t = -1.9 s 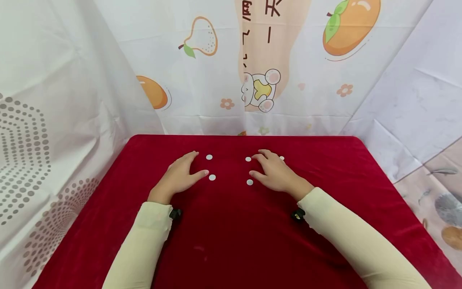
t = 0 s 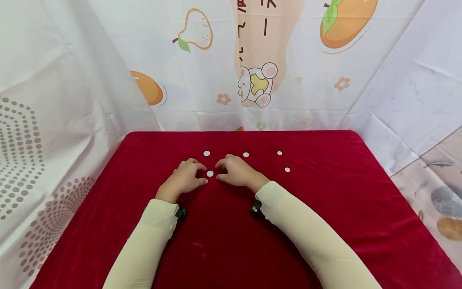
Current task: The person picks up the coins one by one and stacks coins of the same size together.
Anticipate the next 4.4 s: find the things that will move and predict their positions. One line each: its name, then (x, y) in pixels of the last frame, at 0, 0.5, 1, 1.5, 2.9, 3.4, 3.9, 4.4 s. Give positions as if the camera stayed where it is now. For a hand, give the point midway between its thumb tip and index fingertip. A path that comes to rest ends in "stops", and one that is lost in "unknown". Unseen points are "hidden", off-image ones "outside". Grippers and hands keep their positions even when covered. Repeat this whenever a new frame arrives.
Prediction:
large silver coin: (210, 173) (210, 173) (210, 173) (212, 176) (209, 178) (210, 178) (211, 179) (216, 180)
left hand: (203, 177) (204, 177) (205, 178) (206, 179) (204, 181) (205, 182) (207, 181) (211, 183)

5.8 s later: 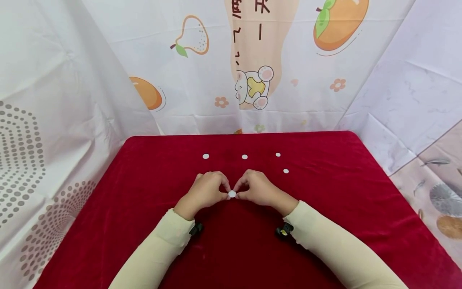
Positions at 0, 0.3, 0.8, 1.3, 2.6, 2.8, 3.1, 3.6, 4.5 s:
left hand: (228, 198) (229, 200) (229, 202) (228, 203) (228, 203) (227, 203) (228, 203) (227, 203) (222, 185)

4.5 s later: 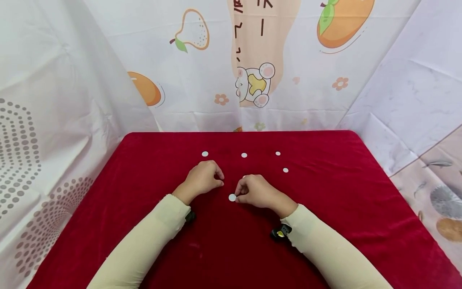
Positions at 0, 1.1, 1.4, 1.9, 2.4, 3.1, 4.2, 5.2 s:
left hand: (221, 183) (206, 161) (204, 157) (202, 155) (202, 155) (201, 156) (200, 156) (204, 164)

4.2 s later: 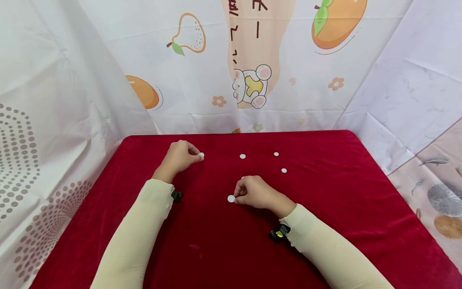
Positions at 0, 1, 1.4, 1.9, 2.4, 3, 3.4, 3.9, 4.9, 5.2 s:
large silver coin: (201, 155) (204, 163) (214, 170) (222, 180) (227, 186) (231, 191) (232, 191) (231, 194) stops
left hand: (199, 157) (203, 166) (212, 174) (219, 184) (224, 190) (229, 195) (230, 196) (228, 199) (228, 203) (229, 202)

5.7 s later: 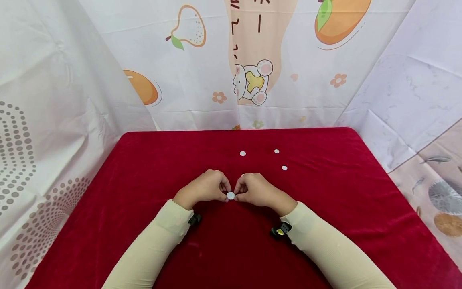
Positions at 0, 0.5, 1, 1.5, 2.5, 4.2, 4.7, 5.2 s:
right hand: (234, 199) (233, 199) (233, 199) (233, 199) (241, 188) (243, 181) stops

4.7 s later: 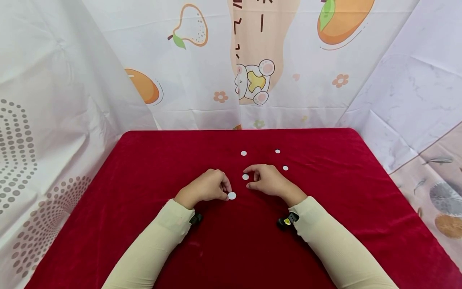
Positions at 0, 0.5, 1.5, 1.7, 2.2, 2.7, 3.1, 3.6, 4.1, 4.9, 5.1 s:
medium silver coin: (245, 177) (247, 181) (249, 181) (249, 182) (251, 187) (252, 191) stops
right hand: (244, 181) (245, 184) (246, 184) (247, 185) (249, 190) (251, 194) stops

